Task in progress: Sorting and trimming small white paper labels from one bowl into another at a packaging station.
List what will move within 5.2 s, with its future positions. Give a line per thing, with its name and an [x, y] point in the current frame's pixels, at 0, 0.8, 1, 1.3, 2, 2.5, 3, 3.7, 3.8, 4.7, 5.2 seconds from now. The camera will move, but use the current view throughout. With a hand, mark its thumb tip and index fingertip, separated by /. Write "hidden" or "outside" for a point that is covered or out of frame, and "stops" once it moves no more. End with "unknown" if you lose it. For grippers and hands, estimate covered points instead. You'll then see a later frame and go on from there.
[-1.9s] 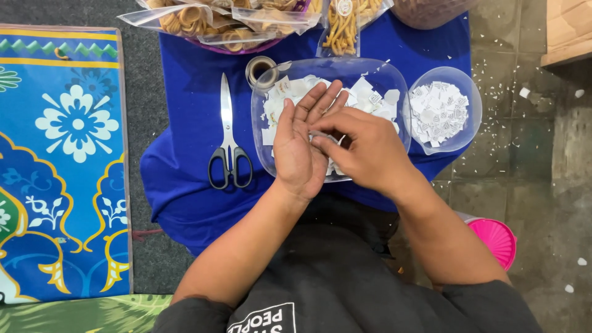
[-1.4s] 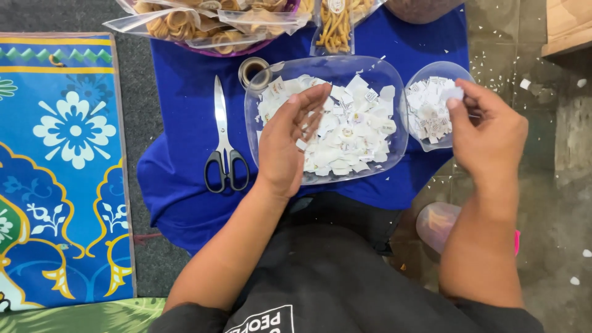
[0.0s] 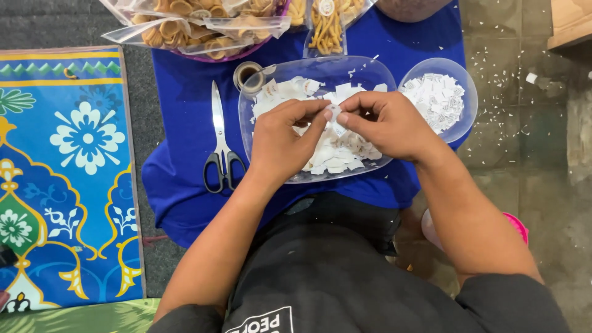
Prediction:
black-handled scissors: [221, 145] [221, 145] [221, 145] [221, 145] [221, 145] [221, 145] [221, 145] [221, 145] [221, 145] [221, 145] [227, 165]
small white paper label: hidden hidden hidden hidden hidden hidden hidden [316, 136] [313, 138] [251, 189] [245, 190]
left hand: [328, 114]/[328, 104] [310, 114]/[309, 112] [305, 116]/[307, 112] [311, 125]/[312, 108] [312, 126]/[312, 108] [343, 150]/[348, 128] [331, 140]/[325, 116] [307, 140]/[308, 139] [306, 143]/[309, 141] [247, 192]/[245, 192] [239, 187]/[237, 187]
right hand: [343, 119]/[339, 117] [418, 95]/[419, 96] [443, 100]/[443, 101] [377, 98]/[371, 89] [379, 90]/[374, 84] [374, 120]/[370, 111] [352, 120]/[354, 112] [321, 135]/[320, 117] [320, 140]/[319, 125] [277, 229]/[272, 223] [249, 178]/[241, 188]

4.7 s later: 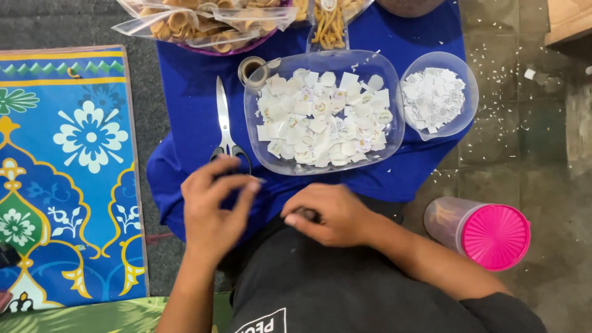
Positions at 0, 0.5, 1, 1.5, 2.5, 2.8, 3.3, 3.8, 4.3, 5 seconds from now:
black-handled scissors: [227, 142] [233, 158] [242, 192] [328, 160] [331, 153] [317, 165] [271, 193] [268, 199] stops
small white paper label: [258, 180] [251, 182] [270, 168] [295, 149] [319, 142] [285, 145] [236, 163] [236, 165] [235, 168] [224, 166]
left hand: [255, 183]/[253, 183] [246, 180]/[244, 180] [243, 214]/[240, 212] [291, 144]/[287, 141] [317, 145]/[310, 130] [278, 147]/[272, 139] [232, 168]/[212, 161] [232, 169]/[210, 164] [230, 172]/[208, 167] [222, 170]/[201, 163]
right hand: [285, 218]/[280, 213] [254, 171]/[246, 182] [252, 228]/[240, 215] [321, 217]/[314, 172] [322, 194]/[320, 158] [314, 211]/[309, 172] [283, 236]/[272, 209] [280, 238]/[271, 216] [282, 242]/[270, 220] [283, 243]/[272, 223]

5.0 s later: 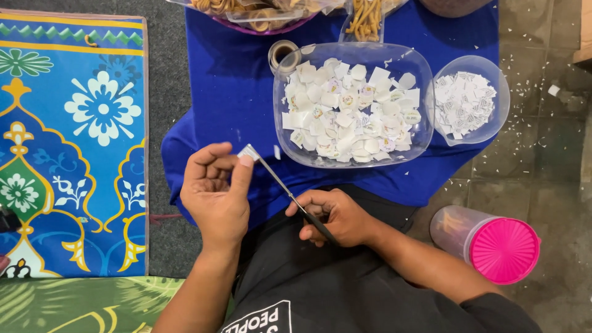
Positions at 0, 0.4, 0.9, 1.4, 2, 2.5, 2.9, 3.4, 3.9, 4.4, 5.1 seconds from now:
black-handled scissors: [291, 196] [306, 204] [349, 195] [350, 196] [359, 202] [367, 204] [372, 204] [398, 208] [408, 192] [433, 171] [475, 60]
small white paper label: [248, 154] [320, 125] hidden hidden hidden hidden hidden hidden hidden hidden hidden
small white paper label: hidden hidden hidden hidden hidden hidden [340, 110] [372, 150] hidden hidden hidden
left hand: [246, 158]/[225, 148] [313, 128]/[310, 119] [460, 97]/[471, 85] [476, 51]/[490, 52] [320, 127]/[325, 112] [321, 114]/[328, 106] [331, 116]/[334, 108] [381, 153]/[374, 163] [381, 190]/[378, 182] [339, 101]/[343, 104] [353, 138]/[363, 110]
right hand: [300, 238]/[289, 217] [309, 231]/[303, 209] [352, 222]/[346, 203] [356, 223]/[349, 202] [357, 221]/[359, 201] [362, 218]/[366, 202] [364, 216]/[368, 203] [372, 221]/[377, 204] [375, 214]/[380, 194] [394, 192]/[402, 177] [444, 92]/[467, 66]

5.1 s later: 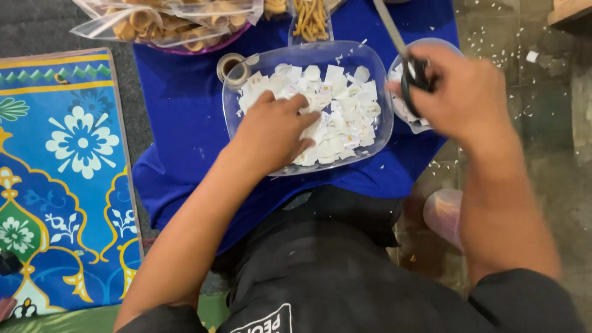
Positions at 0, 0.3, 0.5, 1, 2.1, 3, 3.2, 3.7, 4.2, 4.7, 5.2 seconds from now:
black-handled scissors: [404, 54] [369, 5] outside [344, 3] [341, 13] stops
small white paper label: hidden hidden hidden hidden hidden [341, 105] [342, 115] [327, 117] [336, 118] [340, 123] hidden
left hand: [311, 144]/[317, 115] [294, 135]/[290, 137] [268, 133]/[279, 140] [317, 131]/[312, 125] [293, 132]/[292, 128] [300, 114]/[302, 108] [301, 110]/[305, 110] [310, 121]/[315, 122] [323, 123]/[328, 124] [329, 125]/[334, 126] [295, 112]/[297, 109]
right hand: [388, 87]/[406, 58] [362, 33]/[379, 15] [343, 22]/[361, 11] [348, 33]/[366, 19] [327, 123]/[328, 118] [346, 106]/[343, 100] [346, 114]/[340, 102] [334, 116]/[335, 103] [337, 123]/[342, 109] [347, 122]/[346, 113] [431, 86]/[433, 76]

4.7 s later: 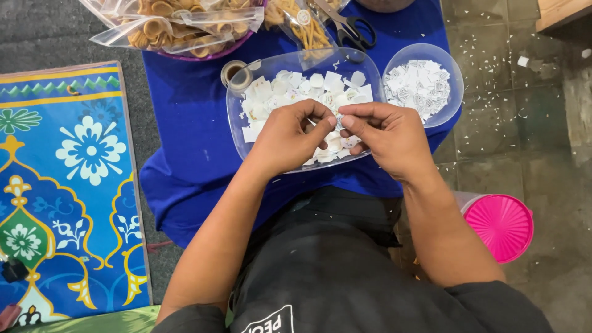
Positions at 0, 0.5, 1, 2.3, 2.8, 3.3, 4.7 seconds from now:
left hand: [327, 121]/[332, 123] [295, 112]/[297, 109] [300, 123]/[303, 107] [300, 118]/[296, 126] [271, 116]/[279, 116] [269, 132]/[270, 119] [245, 116]/[258, 108]
right hand: [344, 119]/[344, 110] [424, 84]/[425, 75] [321, 109]/[320, 99] [376, 109]/[369, 99] [330, 122]/[326, 114] [318, 121]/[314, 114] [303, 125]/[302, 123]

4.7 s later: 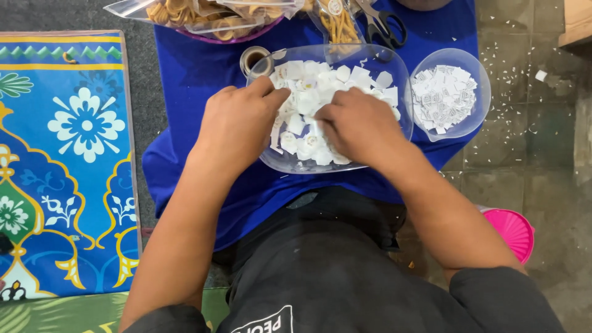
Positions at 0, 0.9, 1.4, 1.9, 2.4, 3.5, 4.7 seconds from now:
left hand: [266, 108]/[280, 102] [274, 104]/[271, 93] [277, 94]/[285, 90] [285, 94]/[289, 94] [286, 100]/[295, 86] [317, 103]/[314, 85] [323, 97]/[324, 94]
right hand: [326, 124]/[323, 122] [344, 127]/[339, 120] [317, 98]/[313, 80] [325, 96]/[317, 79] [318, 93]/[322, 89] [345, 104]/[343, 110] [344, 108]/[340, 115]

